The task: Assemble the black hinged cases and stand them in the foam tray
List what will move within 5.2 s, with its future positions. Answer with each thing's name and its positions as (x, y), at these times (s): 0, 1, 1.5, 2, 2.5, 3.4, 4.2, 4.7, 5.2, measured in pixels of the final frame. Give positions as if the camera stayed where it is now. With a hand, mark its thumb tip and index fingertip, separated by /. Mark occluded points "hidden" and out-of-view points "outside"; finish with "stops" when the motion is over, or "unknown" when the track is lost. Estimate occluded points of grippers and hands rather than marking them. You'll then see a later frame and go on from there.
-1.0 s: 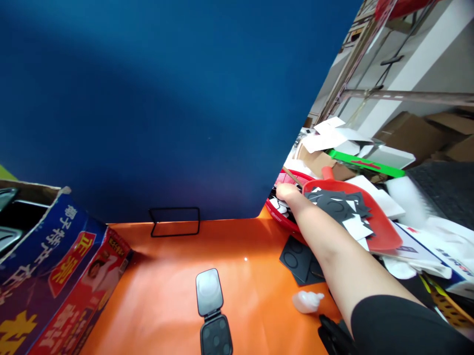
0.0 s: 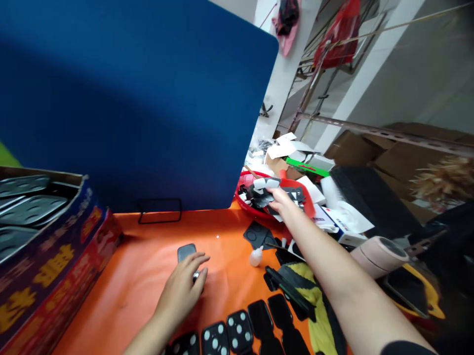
bunch of black and white pads: (262, 192) (218, 271) stops
black square pad: hidden hidden hidden (230, 292) (248, 307) (230, 295) outside (270, 305) (242, 341)
left hand: (202, 266)/(206, 258) (153, 276)/(157, 261) (154, 343)/(163, 308) outside outside outside outside outside outside
right hand: (265, 186)/(263, 184) (224, 260)/(223, 258) unknown

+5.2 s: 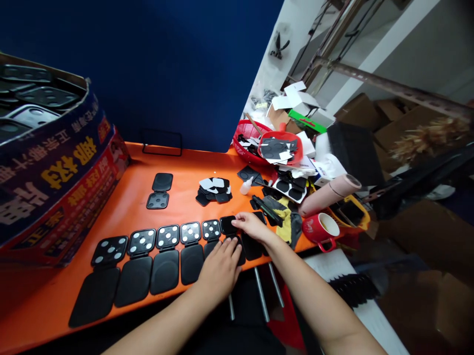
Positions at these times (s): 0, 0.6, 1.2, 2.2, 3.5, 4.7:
black square pad: hidden hidden hidden hidden (219, 200) (209, 230)
left hand: (240, 265)/(242, 246) (240, 266)/(241, 247) (240, 265)/(242, 246) (240, 270)/(241, 249) (222, 272)/(231, 254) (222, 269)/(226, 254)
right hand: (232, 222)/(235, 224) (231, 222)/(234, 224) (230, 222)/(235, 223) (227, 228)/(222, 228) (216, 199)/(222, 201) (212, 226)/(221, 231)

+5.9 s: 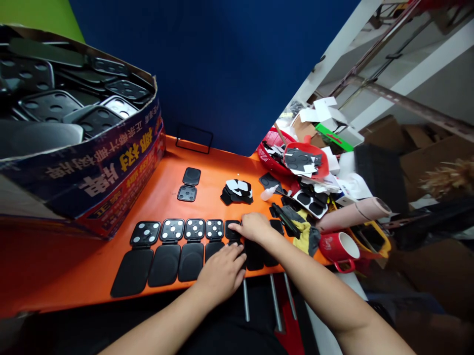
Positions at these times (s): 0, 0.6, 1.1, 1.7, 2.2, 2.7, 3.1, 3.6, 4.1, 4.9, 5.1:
black square pad: hidden hidden (235, 186) (222, 231) (215, 229) stops
black square pad: hidden hidden hidden hidden hidden hidden hidden hidden hidden (230, 205) (222, 215)
left hand: (243, 270)/(248, 256) (243, 271)/(248, 256) (238, 273)/(246, 264) (217, 259)/(223, 253) (215, 263)/(224, 253) (216, 263)/(224, 253) (215, 263)/(224, 253) (215, 263)/(223, 254) (214, 264)/(224, 253) (212, 264)/(224, 256) (207, 267)/(217, 259)
right hand: (230, 224)/(242, 226) (232, 233)/(228, 232) (237, 188)/(239, 187) (226, 228)/(228, 229) (219, 225)/(221, 229) (218, 224)/(220, 227) (217, 225)/(218, 217) (215, 234)/(212, 231) (222, 209)/(221, 211) (231, 206)/(233, 212) (218, 221)/(221, 221)

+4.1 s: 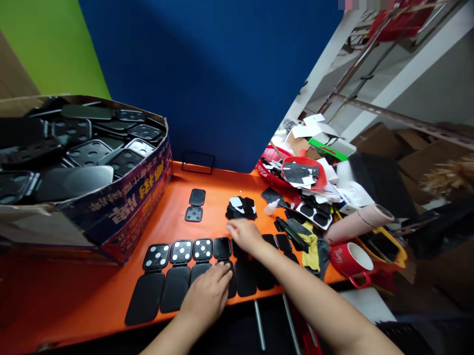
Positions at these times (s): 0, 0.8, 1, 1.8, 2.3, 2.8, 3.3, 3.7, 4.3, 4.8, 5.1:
black square pad: hidden (235, 222) (228, 233) (203, 249) stops
left hand: (224, 283)/(233, 272) (222, 283)/(233, 274) (217, 287)/(227, 278) (210, 284)/(219, 275) (210, 284)/(219, 276) (211, 283)/(219, 275) (211, 283)/(218, 277) (210, 284)/(217, 278) (210, 279)/(217, 269) (213, 274)/(212, 252) (200, 291)/(207, 274)
right hand: (228, 226)/(227, 228) (236, 223)/(239, 228) (225, 238)/(227, 239) (205, 244)/(211, 253) (204, 243)/(210, 251) (201, 243)/(209, 251) (197, 244)/(211, 243) (203, 265)/(195, 260) (246, 226)/(241, 222) (246, 209)/(244, 205) (236, 208)/(240, 202)

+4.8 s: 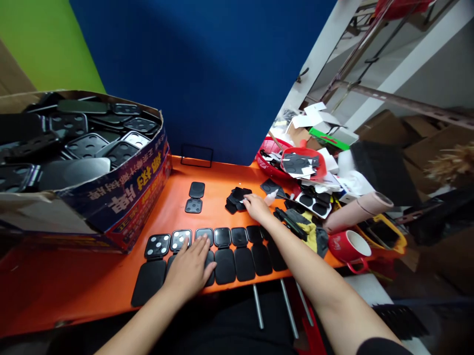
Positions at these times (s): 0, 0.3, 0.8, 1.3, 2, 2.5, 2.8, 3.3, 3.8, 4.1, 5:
black square pad: hidden (236, 197) (238, 199) (209, 212) (180, 241) (180, 241) (182, 241) (181, 241) stops
left hand: (213, 262)/(211, 241) (200, 277)/(207, 261) (186, 276)/(193, 264) (186, 275)/(194, 263) (186, 274)/(195, 263) (186, 274)/(195, 263) (186, 274)/(195, 263) (185, 273)/(194, 263) (186, 274)/(194, 263) (185, 274)/(193, 264) (146, 281)/(155, 268)
right hand: (244, 200)/(243, 197) (235, 200)/(238, 194) (243, 197)/(242, 196) (213, 209)/(217, 213) (184, 235)/(187, 238) (184, 237)/(189, 238) (184, 236)/(191, 237) (183, 237)/(190, 235) (180, 238)/(185, 235) (182, 255)/(175, 252) (218, 219)/(225, 222)

